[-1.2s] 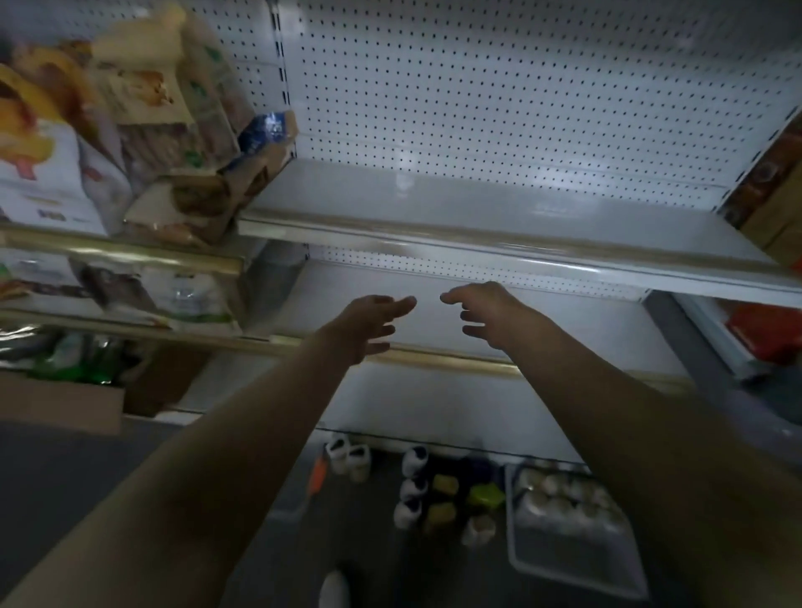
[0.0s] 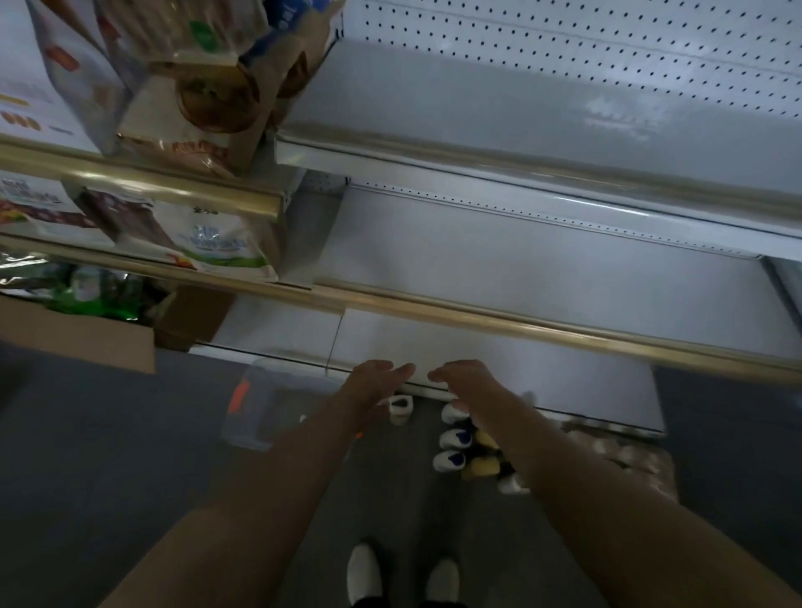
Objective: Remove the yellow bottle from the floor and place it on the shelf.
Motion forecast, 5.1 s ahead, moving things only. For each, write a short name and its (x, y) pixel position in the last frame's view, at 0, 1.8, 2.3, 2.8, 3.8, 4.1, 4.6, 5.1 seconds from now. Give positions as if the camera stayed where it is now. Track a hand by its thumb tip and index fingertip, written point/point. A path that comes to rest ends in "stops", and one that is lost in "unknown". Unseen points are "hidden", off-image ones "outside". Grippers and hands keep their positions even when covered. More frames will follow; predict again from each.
pale yellow bottle with white cap: hidden (379, 400) (379, 399) (383, 400) (402, 389) (401, 358) (423, 257) outside
pale yellow bottle with white cap: (400, 409) (403, 410) (403, 409) (407, 406) (442, 395) (451, 366) (497, 262) outside
left hand: (411, 367)/(402, 369) (387, 417)/(376, 403) (382, 401)/(380, 400) (390, 399)/(388, 401) (417, 392)/(409, 381) (419, 352)/(409, 343) (457, 245)/(434, 218) outside
right hand: (431, 378)/(438, 376) (402, 425)/(410, 407) (398, 424)/(405, 404) (399, 422)/(409, 402) (439, 383)/(440, 380) (453, 348)/(457, 350) (504, 222)/(513, 225) outside

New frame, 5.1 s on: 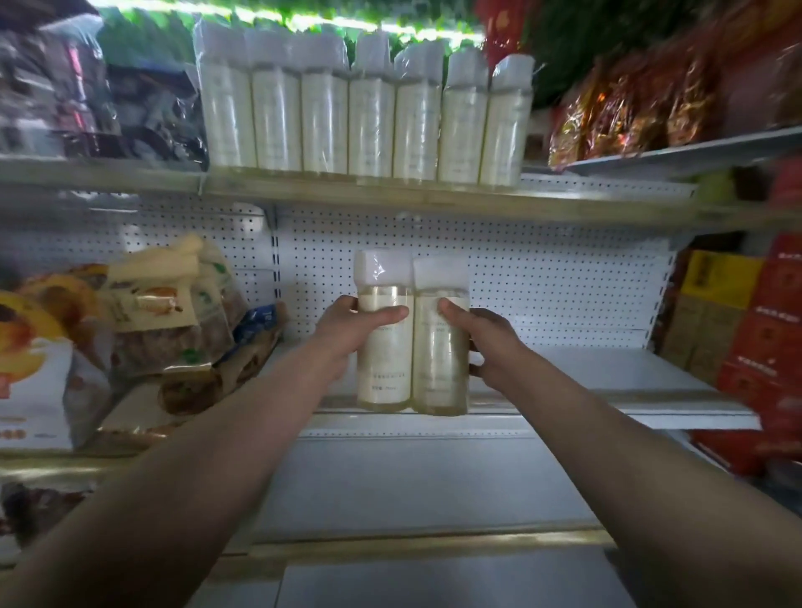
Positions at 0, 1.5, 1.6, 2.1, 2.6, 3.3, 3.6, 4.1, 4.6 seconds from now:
pale yellow bottle with white cap: (385, 331) (584, 126) (584, 127) (575, 133) (558, 121) (547, 119) (550, 107) (542, 104) (542, 100)
pale yellow bottle with white cap: (441, 336) (609, 105) (604, 111) (591, 126) (573, 132) (589, 111) stops
left hand: (408, 309)/(380, 303) (600, 102)/(532, 113) (596, 106)/(535, 114) (576, 114)/(531, 120) (563, 103)/(528, 112) (559, 100)/(520, 114) (538, 111)/(511, 122) (530, 159)/(491, 125) (524, 159)/(490, 121)
right hand: (435, 300)/(444, 316) (601, 69)/(584, 86) (594, 78)/(578, 93) (578, 100)/(566, 111) (562, 103)/(553, 122) (516, 161)/(512, 154) (518, 149)/(521, 142) (516, 141)/(531, 131) (517, 150)/(531, 132)

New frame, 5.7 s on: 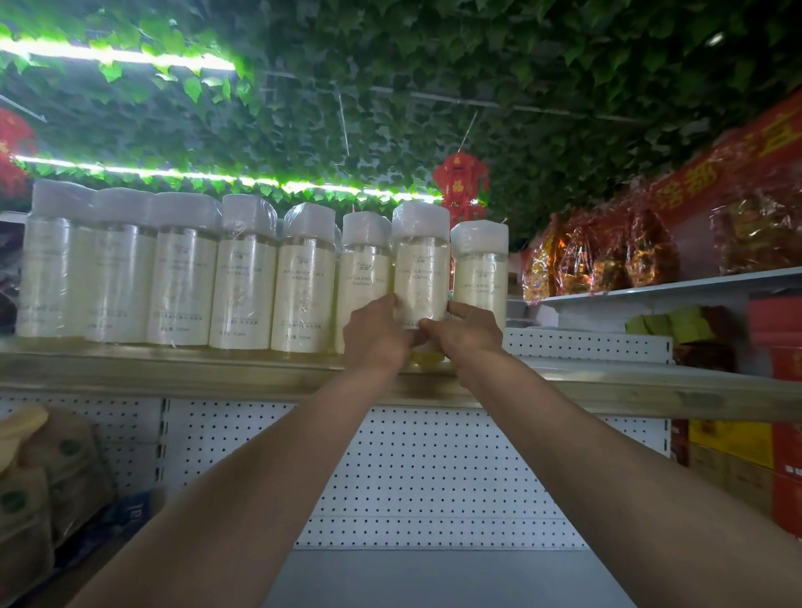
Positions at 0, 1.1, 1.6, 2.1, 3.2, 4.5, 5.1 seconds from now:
pale yellow bottle with white cap: (480, 288) (481, 295) (494, 279) (474, 238) (419, 273) (419, 288) (416, 288)
left hand: (434, 330)/(405, 309) (459, 325)/(422, 298) (447, 325)/(414, 292) (476, 294)/(433, 258) (435, 327)/(396, 293) (428, 336)/(392, 322) (429, 338)/(388, 323)
right hand: (422, 323)/(440, 304) (462, 328)/(490, 316) (465, 313)/(497, 302) (448, 281)/(467, 267) (422, 315)/(428, 296) (420, 331)/(428, 312) (417, 328)/(422, 318)

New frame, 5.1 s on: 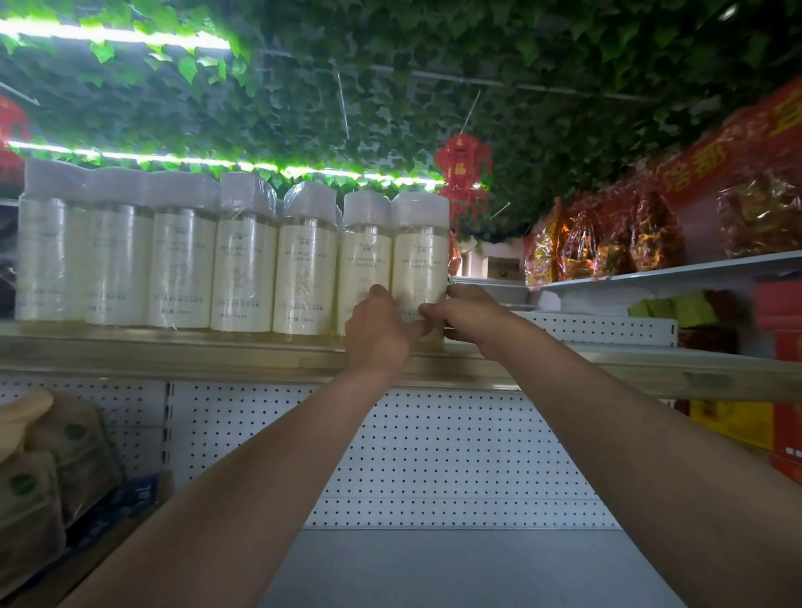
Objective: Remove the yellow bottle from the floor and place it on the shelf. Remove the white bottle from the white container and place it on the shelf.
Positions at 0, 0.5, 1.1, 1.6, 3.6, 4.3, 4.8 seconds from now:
left hand: (433, 320)/(391, 305) (424, 327)/(383, 302) (437, 393)/(407, 385) outside outside outside outside
right hand: (420, 310)/(425, 300) (433, 315)/(446, 314) (472, 422)/(473, 420) outside outside outside outside

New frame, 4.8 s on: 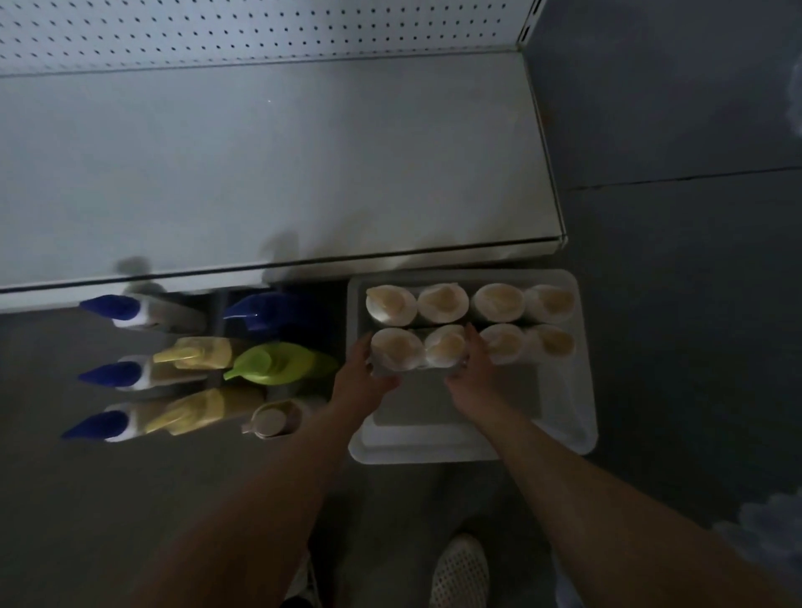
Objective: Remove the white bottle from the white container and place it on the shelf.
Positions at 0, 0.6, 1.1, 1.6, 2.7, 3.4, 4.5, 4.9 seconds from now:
twin pack of white pump bottles: (421, 349) (414, 368) (435, 381) hidden hidden hidden hidden hidden
left hand: (399, 380)/(374, 335) (390, 391)/(374, 347) (393, 404)/(363, 332) unknown
right hand: (446, 370)/(463, 323) (437, 379)/(452, 344) (479, 391)/(507, 316) unknown

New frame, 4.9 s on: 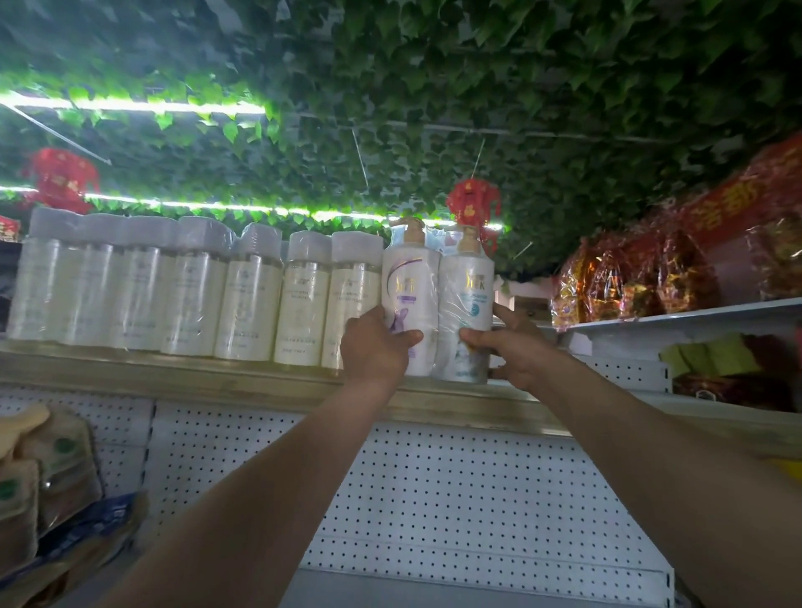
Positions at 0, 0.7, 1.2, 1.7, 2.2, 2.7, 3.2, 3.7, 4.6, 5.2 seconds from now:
left hand: (417, 330)/(393, 337) (415, 342)/(387, 329) (416, 340)/(383, 330) (468, 360)/(413, 341) (687, 549)/(596, 520) outside outside outside unknown
right hand: (456, 338)/(468, 307) (451, 342)/(463, 320) (451, 339)/(467, 324) (508, 347)/(526, 344) (732, 542)/(725, 530) outside outside unknown

